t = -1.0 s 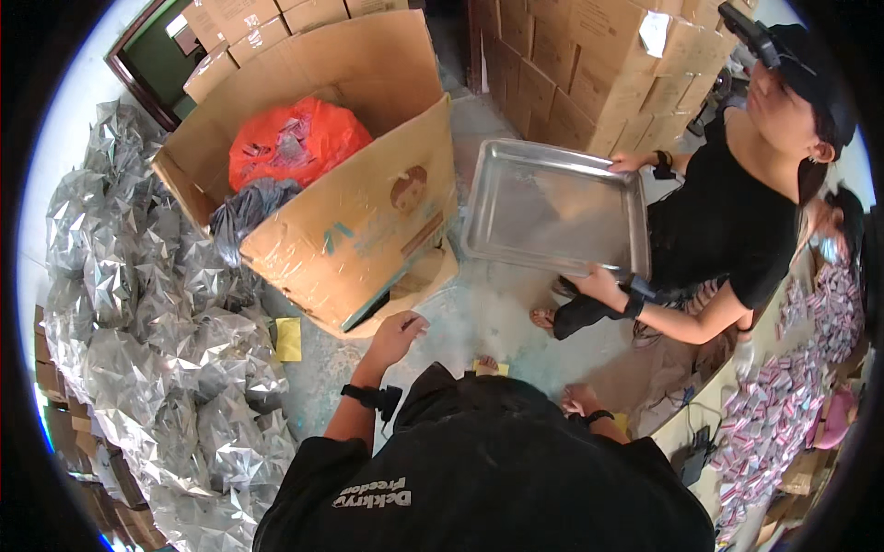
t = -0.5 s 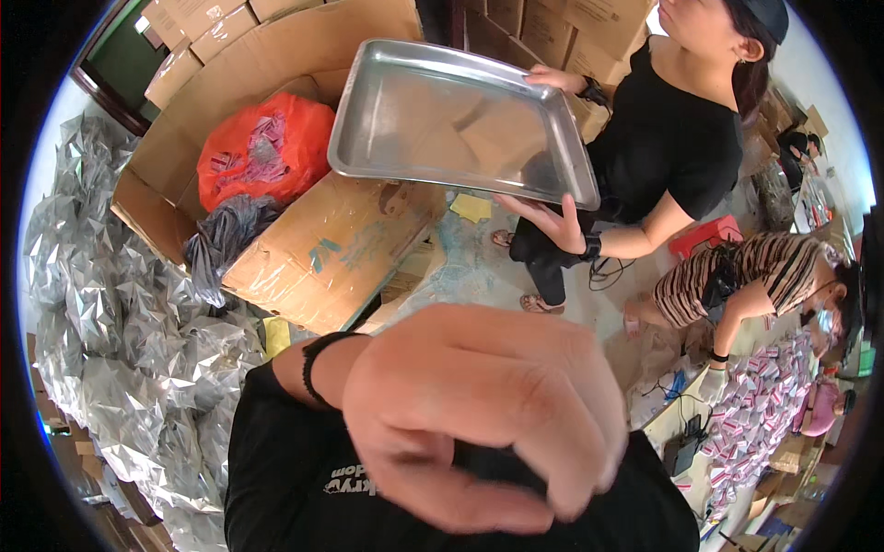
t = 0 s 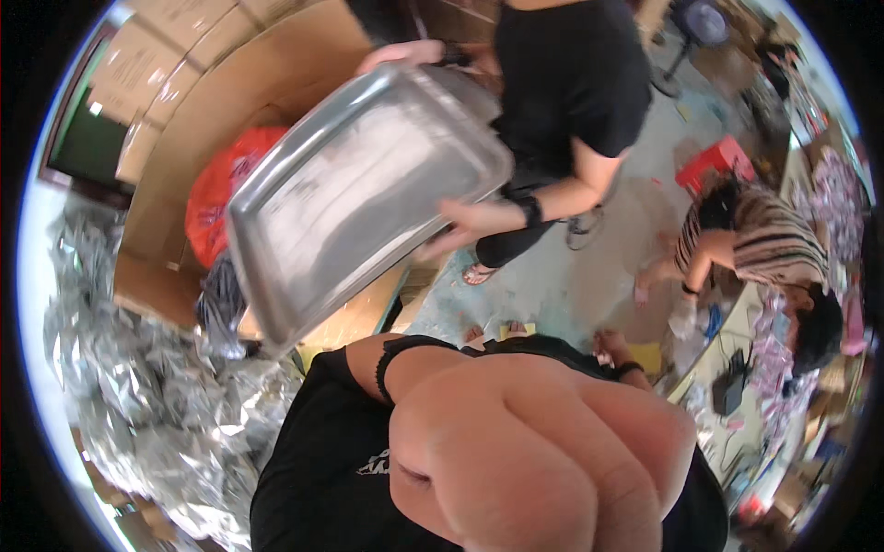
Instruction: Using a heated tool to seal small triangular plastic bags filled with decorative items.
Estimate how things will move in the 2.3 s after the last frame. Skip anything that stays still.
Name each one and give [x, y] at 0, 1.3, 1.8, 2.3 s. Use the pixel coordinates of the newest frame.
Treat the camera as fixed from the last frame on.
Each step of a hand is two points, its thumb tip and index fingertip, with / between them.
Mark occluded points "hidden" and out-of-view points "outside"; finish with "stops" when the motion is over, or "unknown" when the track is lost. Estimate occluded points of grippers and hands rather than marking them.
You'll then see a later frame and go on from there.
left hand: outside/[368, 524] [738, 41]/[731, 52] [528, 56]/[520, 58] [497, 72]/[495, 77]
right hand: [643, 346]/[640, 352] [609, 266]/[608, 275] [596, 102]/[595, 108] [532, 30]/[531, 34]

